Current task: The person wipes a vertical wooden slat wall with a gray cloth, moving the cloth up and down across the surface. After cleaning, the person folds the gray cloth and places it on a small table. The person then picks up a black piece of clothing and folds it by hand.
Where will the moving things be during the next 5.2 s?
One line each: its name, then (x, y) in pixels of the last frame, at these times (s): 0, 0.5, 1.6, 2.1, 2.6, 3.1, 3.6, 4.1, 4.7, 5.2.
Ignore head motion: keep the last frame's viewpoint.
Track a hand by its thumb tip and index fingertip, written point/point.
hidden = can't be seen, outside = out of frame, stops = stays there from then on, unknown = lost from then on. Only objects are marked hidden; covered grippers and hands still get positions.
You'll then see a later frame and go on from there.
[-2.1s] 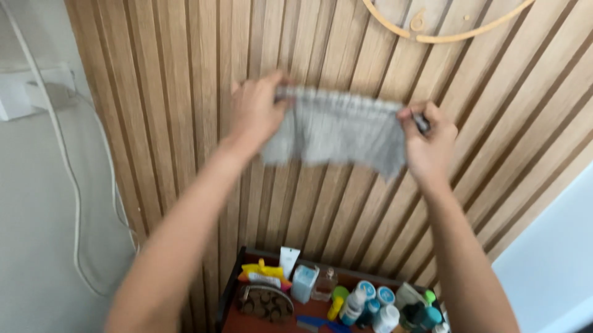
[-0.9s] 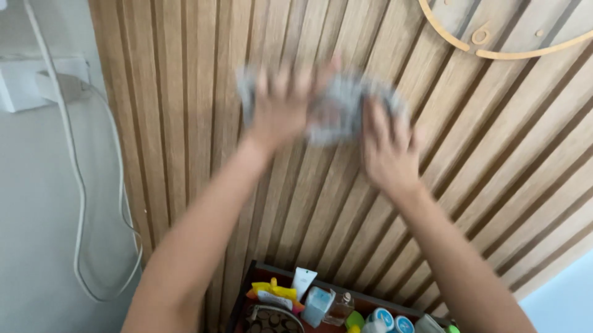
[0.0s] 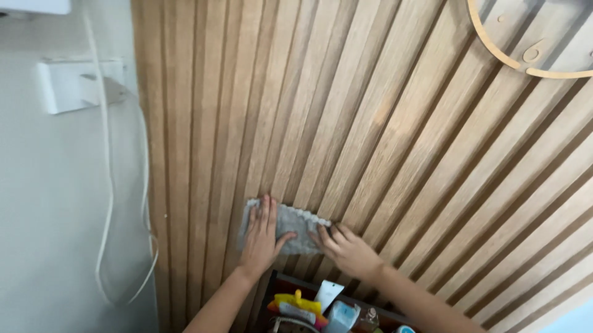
gray ribbed cloth: (287, 228) (276, 41) (227, 111) (218, 156) (212, 230) (332, 247) (486, 314) outside (549, 212) (521, 231)
left hand: (296, 235)/(273, 201) (292, 48)/outside (224, 127)/(193, 99) (229, 177)/(207, 147) (229, 250)/(199, 234) (297, 269)/(293, 232) (434, 281)/(460, 277) outside (560, 212)/(577, 178) (533, 231)/(554, 207)
right hand: (330, 252)/(309, 234) (293, 81)/(297, 32) (267, 114)/(237, 105) (234, 188)/(229, 159) (233, 229)/(223, 225) (352, 222)/(339, 209) (549, 314)/(541, 298) outside (543, 209)/(590, 190) (514, 245)/(543, 234)

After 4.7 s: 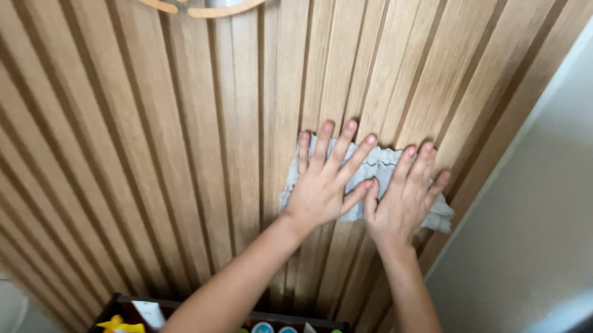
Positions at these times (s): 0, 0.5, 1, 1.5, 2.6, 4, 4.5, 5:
gray ribbed cloth: (369, 180) (356, 205) (373, 270) outside outside outside outside outside
left hand: (375, 180)/(376, 139) (363, 204)/(371, 174) (364, 296)/(354, 238) outside outside outside outside unknown
right hand: (375, 176)/(410, 147) (359, 220)/(386, 203) (385, 268)/(394, 262) outside outside outside outside outside

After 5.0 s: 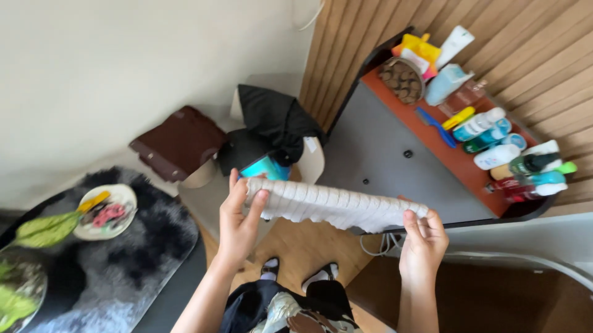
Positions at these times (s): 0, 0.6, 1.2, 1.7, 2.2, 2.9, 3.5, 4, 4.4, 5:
gray ribbed cloth: (335, 205) (305, 272) (282, 313) (288, 301) (296, 191) (322, 131) (298, 184) (271, 244) (147, 246) (136, 254)
black garment: (276, 118) (276, 118) (276, 118) (276, 118) (276, 118) (289, 99) (327, 204) (190, 276) (200, 296) (166, 300)
left hand: (266, 193)/(270, 186) (241, 281)/(211, 255) outside/(274, 305) (268, 297)/(268, 274) (255, 177)/(248, 171) (277, 135)/(244, 102) (292, 233)/(296, 232) (171, 278)/(146, 266) (189, 284)/(191, 286) (146, 271)/(170, 262)
right hand: (408, 215)/(408, 210) (362, 256)/(377, 233) outside (308, 290)/(298, 275) (310, 156)/(304, 163) (337, 93)/(342, 104) (416, 200)/(417, 196) (261, 204)/(254, 204) (158, 229)/(150, 216) (160, 293)/(162, 239)

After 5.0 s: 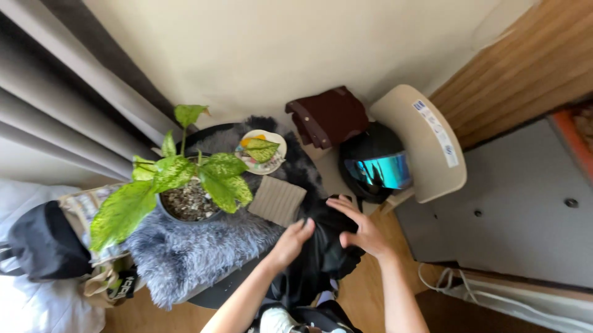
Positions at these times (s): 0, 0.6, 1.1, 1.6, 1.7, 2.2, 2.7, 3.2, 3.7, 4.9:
black garment: (320, 250) (415, 255) (449, 250) (420, 239) (419, 237) (390, 250) (398, 235) (412, 239) (402, 233) (421, 230)
left hand: (311, 219)/(318, 219) (395, 249)/(409, 227) (475, 292)/(459, 239) (439, 208)/(423, 218) (433, 199)/(424, 208) (426, 204)/(412, 214) (436, 235)/(432, 225) (445, 253)/(414, 222) (421, 218)/(401, 208) (447, 252)/(434, 218)
right hand: (336, 242)/(330, 197) (421, 242)/(435, 192) (475, 208)/(465, 199) (438, 239)/(451, 209) (460, 233)/(463, 208) (468, 227)/(475, 217) (415, 232)/(416, 219) (452, 225)/(463, 209) (426, 241)/(436, 220) (471, 229)/(465, 236)

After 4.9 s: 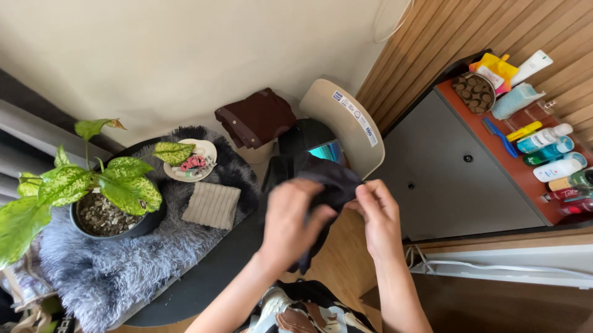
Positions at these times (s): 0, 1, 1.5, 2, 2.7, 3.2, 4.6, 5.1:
black garment: (322, 199) (325, 214) (334, 217) (333, 226) (337, 214) (345, 224) stops
left hand: (335, 210)/(317, 181) (317, 191)/(323, 197) (323, 199)/(322, 198) (336, 205)/(332, 208) (327, 193)/(324, 194) (352, 226)/(342, 207) (343, 222)/(340, 212) (341, 230)/(342, 222)
right hand: (359, 187)/(356, 195) (334, 211)/(333, 198) (365, 202)/(364, 202) (369, 203)/(371, 201) (369, 205)/(358, 216) (371, 207)/(363, 221) (380, 208)/(375, 210) (370, 217)/(366, 219)

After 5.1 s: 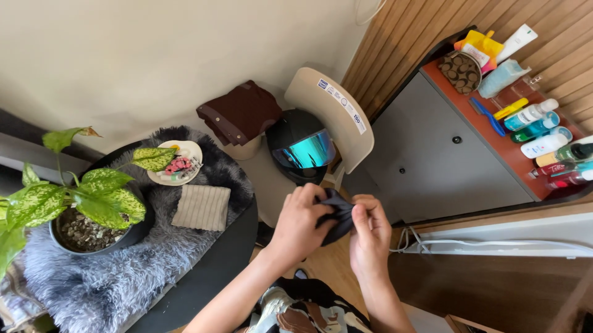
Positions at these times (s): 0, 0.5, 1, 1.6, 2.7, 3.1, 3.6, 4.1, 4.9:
black garment: (335, 217) (327, 220) (332, 215) (320, 214) (344, 222) (345, 207) (357, 206) (343, 186) (311, 201)
left hand: (330, 223)/(331, 215) (344, 208)/(336, 206) (334, 207)/(325, 189) (309, 194)/(312, 199) (346, 214)/(344, 205) (342, 187)/(344, 182) (319, 221)/(320, 216) (331, 180)/(327, 172) (312, 193)/(308, 175)
right hand: (358, 208)/(355, 210) (331, 215)/(338, 206) (361, 206)/(367, 205) (335, 212)/(335, 202) (381, 211)/(381, 209) (327, 229)/(345, 215) (381, 197)/(383, 191) (318, 213)/(332, 204) (333, 220)/(337, 209)

